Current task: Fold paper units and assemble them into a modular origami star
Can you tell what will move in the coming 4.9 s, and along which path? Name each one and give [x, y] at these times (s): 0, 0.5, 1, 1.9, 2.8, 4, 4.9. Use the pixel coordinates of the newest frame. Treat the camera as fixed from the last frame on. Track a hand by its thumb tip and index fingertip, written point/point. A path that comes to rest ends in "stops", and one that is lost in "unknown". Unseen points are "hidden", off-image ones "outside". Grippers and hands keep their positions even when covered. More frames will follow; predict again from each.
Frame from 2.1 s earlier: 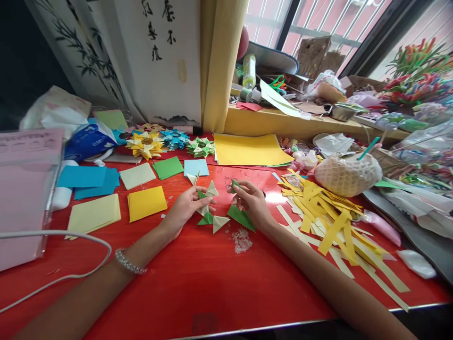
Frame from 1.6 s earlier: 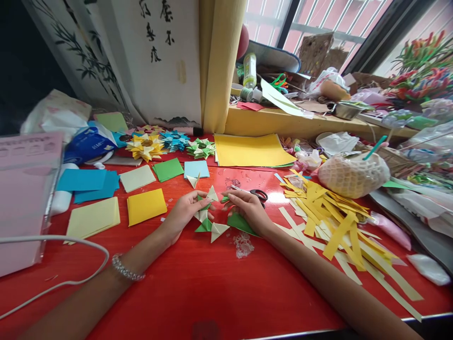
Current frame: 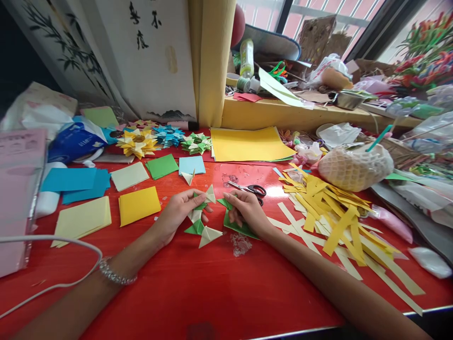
partial green and cream origami star: [200, 222] [198, 224] [198, 225] [199, 226] [199, 227] [199, 228] [204, 230]
left hand: [207, 195]/[209, 200] [208, 196]/[210, 202] [209, 198]/[210, 202] [210, 200]/[212, 205] [212, 201]/[213, 204] [213, 203]/[213, 208] [215, 204]/[215, 209]

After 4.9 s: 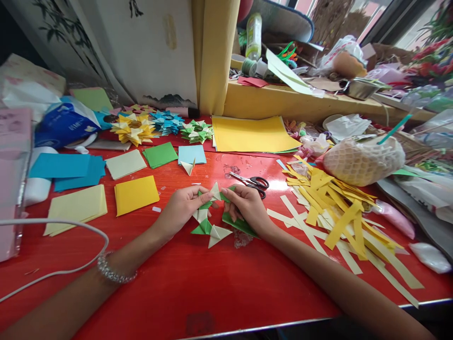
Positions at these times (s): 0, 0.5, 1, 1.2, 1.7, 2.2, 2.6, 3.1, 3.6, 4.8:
partial green and cream origami star: [205, 222] [199, 224] [195, 217] [194, 218] [204, 222] [198, 223] [198, 226] [197, 230] [196, 232] [199, 226]
green folded paper unit: [226, 196] [220, 193] [213, 183] [213, 184] [211, 188] [210, 191] [212, 195] [214, 198] [215, 202] [211, 192]
cream folded paper unit: [188, 167] [188, 167] [183, 168] [197, 168] [227, 192] [229, 198] [229, 207] [229, 210] [229, 211] [235, 197]
left hand: [216, 195]/[216, 200] [214, 195]/[212, 203] [205, 184]/[205, 189] [206, 186]/[200, 187] [211, 195]/[213, 184] [213, 191]/[211, 194] [213, 191]/[214, 199] [215, 194]/[214, 200] [217, 199]/[217, 205] [211, 188]/[212, 193]
right hand: [224, 191]/[230, 204] [230, 177]/[225, 188] [185, 165]/[188, 168] [202, 161]/[202, 168] [231, 187]/[231, 189] [228, 194]/[222, 185] [226, 197]/[220, 192] [226, 199]/[219, 195] [225, 200]/[220, 195] [231, 199]/[218, 187]

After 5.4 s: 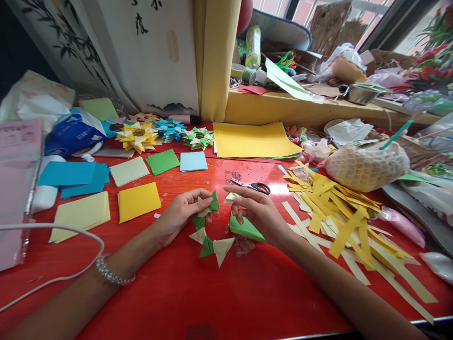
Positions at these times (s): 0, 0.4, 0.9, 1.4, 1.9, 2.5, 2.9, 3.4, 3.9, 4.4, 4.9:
partial green and cream origami star: [202, 236] [203, 237] [204, 240] [204, 241] [204, 243] [205, 242] [205, 243] [210, 247] [209, 247] [209, 241] [212, 233]
green folded paper unit: [214, 202] [214, 203] [215, 203] [217, 205] [217, 204] [218, 205] [219, 206] [221, 208] [219, 209] [214, 206] [209, 199]
cream folded paper unit: [231, 197] [230, 205] [232, 203] [233, 205] [234, 206] [234, 207] [233, 208] [232, 210] [229, 211] [226, 206] [219, 196]
left hand: [214, 199]/[216, 203] [214, 200]/[215, 203] [214, 200]/[215, 204] [216, 202]/[217, 206] [216, 202]/[218, 203] [218, 204]/[218, 203] [219, 204]/[218, 203] [224, 208]/[226, 211] [224, 210]/[226, 209] [222, 212]/[221, 203] [214, 198]/[213, 200]
right hand: [235, 197]/[226, 190] [234, 203]/[235, 192] [234, 202]/[239, 206] [237, 197]/[244, 206] [236, 198]/[245, 207] [237, 197]/[246, 206] [237, 198]/[244, 207] [233, 203]/[240, 213] [229, 206]/[236, 215] [230, 204]/[236, 213] [236, 195]/[232, 201]

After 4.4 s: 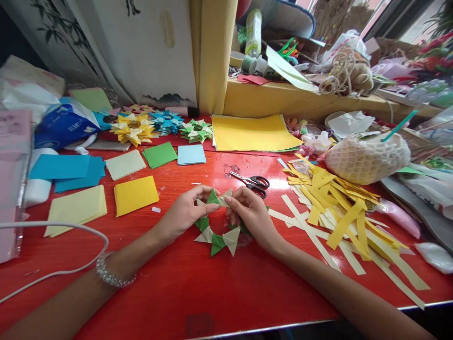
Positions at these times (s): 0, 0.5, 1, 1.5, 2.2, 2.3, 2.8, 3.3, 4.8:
partial green and cream origami star: [208, 233] [211, 225] [212, 206] [195, 185] stops
green folded paper unit: [213, 198] [207, 192] [200, 195] [179, 188] stops
cream folded paper unit: [225, 198] [217, 189] [198, 181] [180, 179] stops
creased green paper square: [241, 226] [241, 226] [241, 226] [249, 214] [228, 202] [225, 202] [223, 207] [225, 211] [228, 211]
left hand: [221, 205]/[220, 196] [212, 191]/[211, 192] [205, 184]/[206, 184] [185, 172]/[188, 167] [212, 195]/[213, 193] [211, 194]/[212, 192] [211, 198]/[214, 200] [209, 208]/[220, 203] [216, 215]/[223, 211]
right hand: [229, 197]/[235, 206] [235, 188]/[231, 194] [234, 190]/[229, 186] [247, 200]/[253, 199] [237, 190]/[232, 189] [234, 194]/[228, 195] [234, 194]/[224, 195] [231, 196]/[221, 195] [227, 202]/[221, 187]

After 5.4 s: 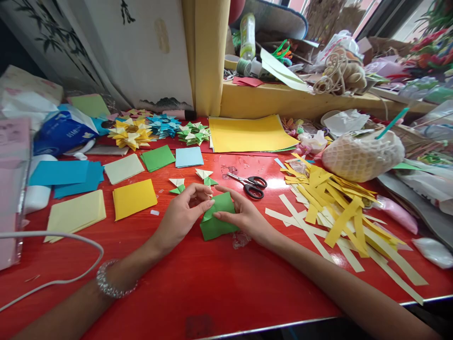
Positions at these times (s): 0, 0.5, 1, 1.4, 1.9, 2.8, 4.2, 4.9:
creased green paper square: [219, 216] [220, 212] [222, 211] [223, 211] [220, 218] [217, 221] [219, 201] [225, 202]
left hand: [213, 201]/[212, 195] [215, 201]/[212, 192] [216, 205]/[217, 197] [213, 199]/[216, 203] [210, 200]/[216, 199] [211, 196]/[211, 206] [205, 190]/[204, 197] [217, 201]/[215, 207]

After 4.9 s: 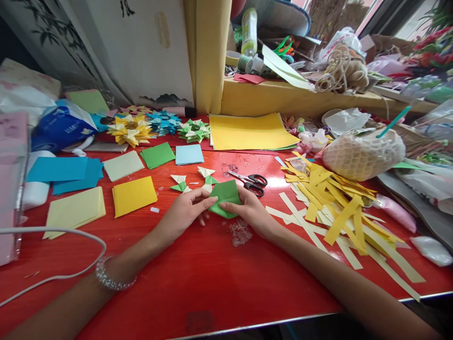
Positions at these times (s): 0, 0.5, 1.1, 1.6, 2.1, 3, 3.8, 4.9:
creased green paper square: [225, 199] [223, 198] [223, 198] [223, 199] [223, 201] [221, 206] [221, 209] [222, 219]
left hand: [217, 199]/[215, 204] [217, 199]/[210, 208] [216, 200]/[210, 207] [218, 204]/[213, 208] [215, 196]/[208, 207] [210, 193]/[212, 192] [212, 193]/[213, 203] [218, 201]/[215, 209]
right hand: [222, 204]/[219, 192] [222, 205]/[218, 188] [222, 204]/[219, 191] [222, 203]/[219, 188] [222, 205]/[218, 186] [231, 197]/[219, 192] [229, 200]/[216, 198] [219, 207]/[226, 216]

